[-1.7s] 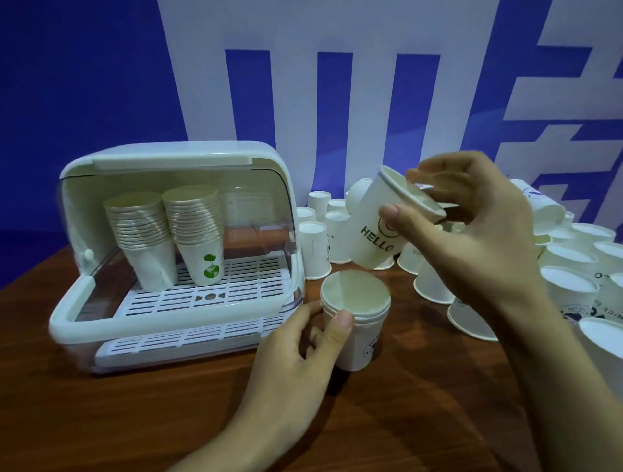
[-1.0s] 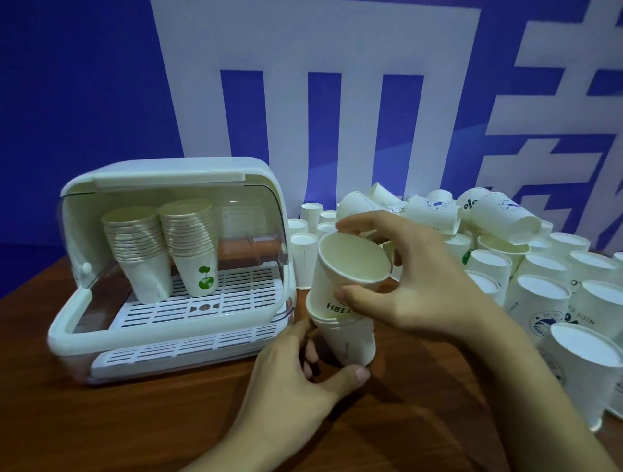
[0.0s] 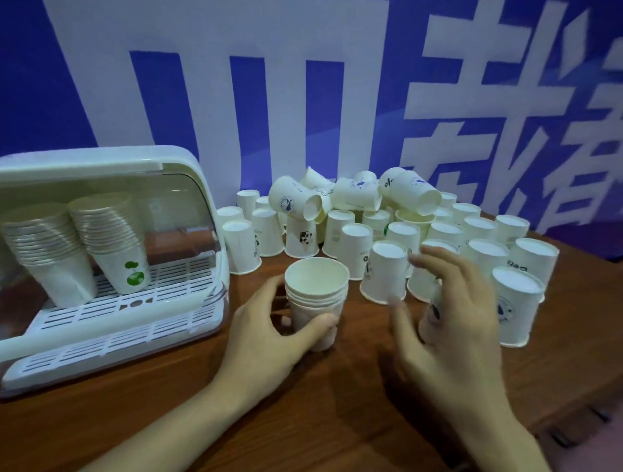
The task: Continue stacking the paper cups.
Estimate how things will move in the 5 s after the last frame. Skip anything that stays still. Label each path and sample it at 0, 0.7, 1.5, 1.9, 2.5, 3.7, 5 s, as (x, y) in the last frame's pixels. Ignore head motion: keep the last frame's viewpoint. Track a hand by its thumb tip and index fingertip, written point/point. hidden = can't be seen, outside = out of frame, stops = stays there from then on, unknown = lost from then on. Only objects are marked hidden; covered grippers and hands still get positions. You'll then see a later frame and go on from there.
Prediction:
tall stack of white paper cups: (316, 303) (320, 313) (314, 314) (311, 314) (311, 314) (301, 309) (299, 305)
paper cup with blue logo: (438, 313) (416, 296) (316, 280) (311, 284) (312, 285) hidden hidden
white paper cup with round logo: (514, 306) (514, 306) (514, 306) (514, 306) (404, 339) (303, 277) (299, 275)
paper cup with blue logo: (385, 272) (385, 272) (385, 272) (385, 272) (385, 272) (385, 272) (368, 239)
left hand: (335, 320)/(309, 278) (334, 327)/(315, 289) (328, 347)/(288, 265) (325, 322)/(302, 274) (322, 324)/(303, 271) (316, 309)/(293, 261) (307, 306)/(285, 257)
right hand: (398, 296)/(415, 257) (398, 303)/(447, 258) (335, 282)/(353, 246) (330, 294)/(343, 260) (385, 349)/(413, 288) (326, 271)/(320, 250) (360, 262)/(388, 230)

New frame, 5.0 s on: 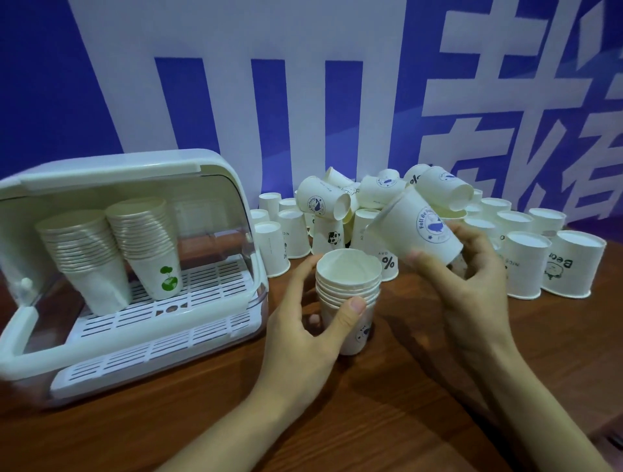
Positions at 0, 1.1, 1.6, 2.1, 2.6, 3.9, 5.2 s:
paper cup with blue logo: (416, 232) (343, 250) (343, 263) (342, 262) (346, 261) hidden hidden
paper cup with percent sign: (383, 257) (383, 257) (383, 257) (383, 257) (382, 254) (364, 260) (352, 257)
paper cup with bear drawing: (434, 241) (434, 241) (434, 241) (434, 241) (434, 241) hidden (418, 251)
left hand: (359, 302)/(328, 253) (373, 317)/(324, 267) (368, 313)/(331, 270) (354, 294)/(323, 254) (359, 297)/(327, 253) (370, 309)/(330, 265) (357, 291)/(330, 256)
right hand: (410, 255)/(434, 222) (378, 268)/(386, 220) (370, 267)/(360, 258) (376, 226)/(378, 211) (363, 261)/(386, 228) (375, 229)/(362, 198) (370, 249)/(404, 248)

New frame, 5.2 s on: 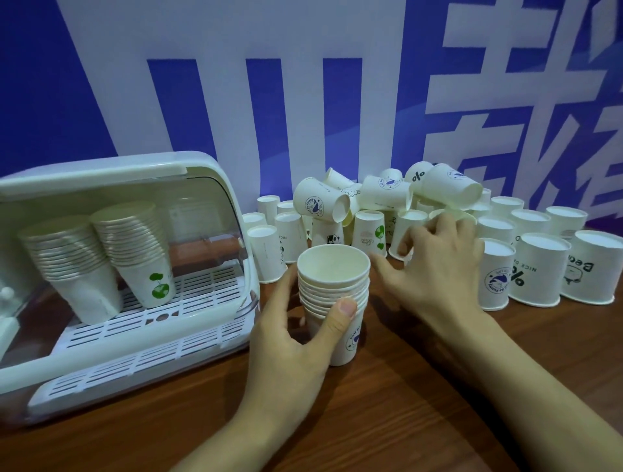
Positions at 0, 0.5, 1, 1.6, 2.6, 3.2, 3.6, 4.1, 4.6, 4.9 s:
tall stack of white paper cups: (334, 304) (334, 304) (337, 307) (319, 299) (321, 295) (321, 301) (317, 294) (332, 291) stops
paper cup with bear drawing: (421, 255) (394, 274) (337, 238) (316, 260) (317, 257) hidden hidden hidden hidden hidden
paper cup with blue whale logo: (321, 200) (321, 200) (321, 200) (321, 200) (325, 201) (309, 235) (313, 254) (332, 254) stops
paper cup with blue logo: (493, 273) (493, 273) (493, 273) (493, 273) (493, 273) (493, 273) (493, 273) (493, 273) (472, 272) (422, 253)
left hand: (351, 301)/(324, 262) (352, 304)/(325, 263) (367, 317)/(320, 260) (337, 298)/(298, 251) (330, 284)/(294, 244) (349, 303)/(291, 252) (336, 291)/(292, 248) (342, 291)/(315, 248) stops
right hand: (369, 253)/(406, 252) (376, 264)/(406, 235) (342, 254)/(357, 203) (341, 257)/(317, 242) (324, 207)/(347, 175) (334, 235)/(319, 214) (333, 238)/(322, 236) (443, 242)/(463, 219) (449, 284)/(472, 252) (406, 258)/(455, 230)

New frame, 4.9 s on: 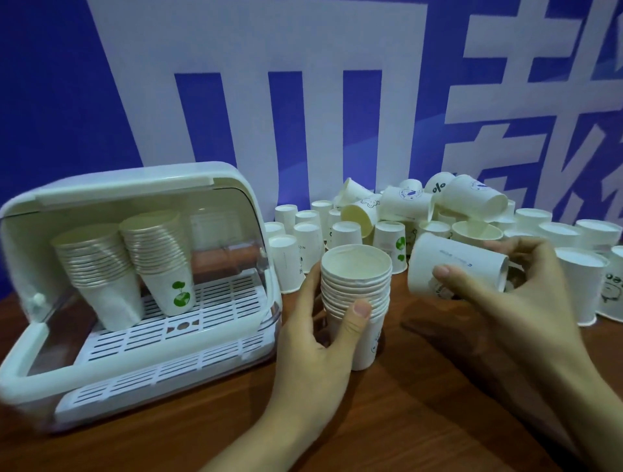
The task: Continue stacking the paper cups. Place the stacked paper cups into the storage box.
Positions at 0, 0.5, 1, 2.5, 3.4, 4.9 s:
tall stack of white paper cups: (355, 306) (357, 303) (355, 306) (349, 307) (345, 307) (207, 271)
paper cup with blue logo: (458, 270) (390, 193) (352, 255) (351, 261) hidden hidden
paper cup with green logo: (390, 246) (390, 246) hidden (391, 214) (341, 255) hidden
left hand: (369, 303)/(341, 259) (371, 302)/(345, 255) (382, 319)/(321, 263) (373, 308)/(328, 256) (374, 317)/(320, 263) (240, 316)/(201, 299)
right hand: (436, 273)/(486, 245) (379, 228)/(405, 209) (393, 239)/(379, 218) (387, 207)/(412, 172) (360, 234)/(346, 235) (355, 264)/(335, 254)

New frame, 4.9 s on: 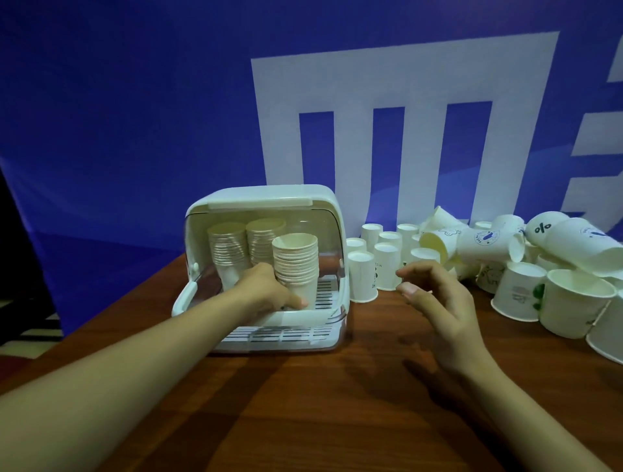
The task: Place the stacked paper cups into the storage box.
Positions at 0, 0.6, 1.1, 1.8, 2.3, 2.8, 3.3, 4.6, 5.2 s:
tall stack of white paper cups: (296, 270) (304, 262) (307, 258) stops
white paper cup with small print: (362, 276) (362, 276) (362, 276) (362, 276) (371, 285) (408, 293) (446, 306) (418, 337) (421, 292)
paper cup with panda print: (424, 260) (424, 260) (424, 260) (424, 260) (424, 260) (424, 260) (429, 264) (422, 305) (443, 287)
left hand: (314, 310)/(289, 290) (315, 281)/(292, 273) (308, 277)/(297, 290) (304, 284)/(299, 289) (380, 264)/(386, 250) (389, 299)/(396, 259) (428, 271)/(424, 267) (432, 313)/(413, 280) (432, 322)/(391, 265)
right hand: (409, 287)/(397, 276) (389, 302)/(384, 297) (382, 311)/(381, 316) (377, 314)/(380, 325) (401, 300)/(402, 311) (402, 301)/(417, 280) (419, 296)/(445, 281) (406, 326)/(415, 294) (426, 276)/(417, 305)

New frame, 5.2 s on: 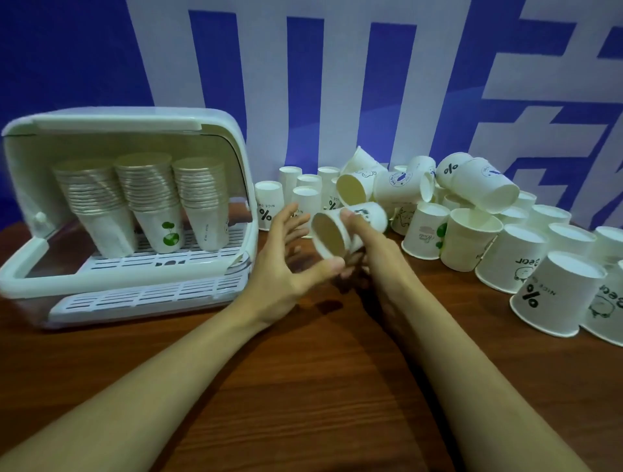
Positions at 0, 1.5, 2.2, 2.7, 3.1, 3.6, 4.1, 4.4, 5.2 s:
white paper cup with small print: (331, 235) (308, 256) (317, 257) (314, 258) (313, 260) (319, 260) stops
paper cup with panda print: (352, 228) (306, 227) (315, 231) hidden hidden hidden hidden hidden hidden
white paper cup with green print: (307, 206) (310, 201) (323, 187) (318, 221) (319, 228) (326, 227) (326, 227) (327, 228) hidden
paper cup with blue whale logo: (402, 186) (402, 186) (402, 186) (402, 186) (402, 186) (397, 183) (384, 213) (378, 180) (324, 220)
left hand: (339, 266)/(302, 207) (329, 259)/(300, 238) (338, 263)/(311, 242) (342, 264)/(313, 244) (340, 248)/(309, 218) (342, 250)/(315, 217) (342, 250)/(315, 216) (342, 251)/(312, 215) (344, 259)/(307, 220)
right hand: (336, 217)/(329, 249) (312, 227)/(311, 178) (324, 201)/(340, 210) (322, 216)/(335, 175) (335, 208)/(339, 200) (413, 223)/(421, 174) (397, 233)/(409, 195) (377, 205)/(402, 181) (326, 211)/(339, 201)

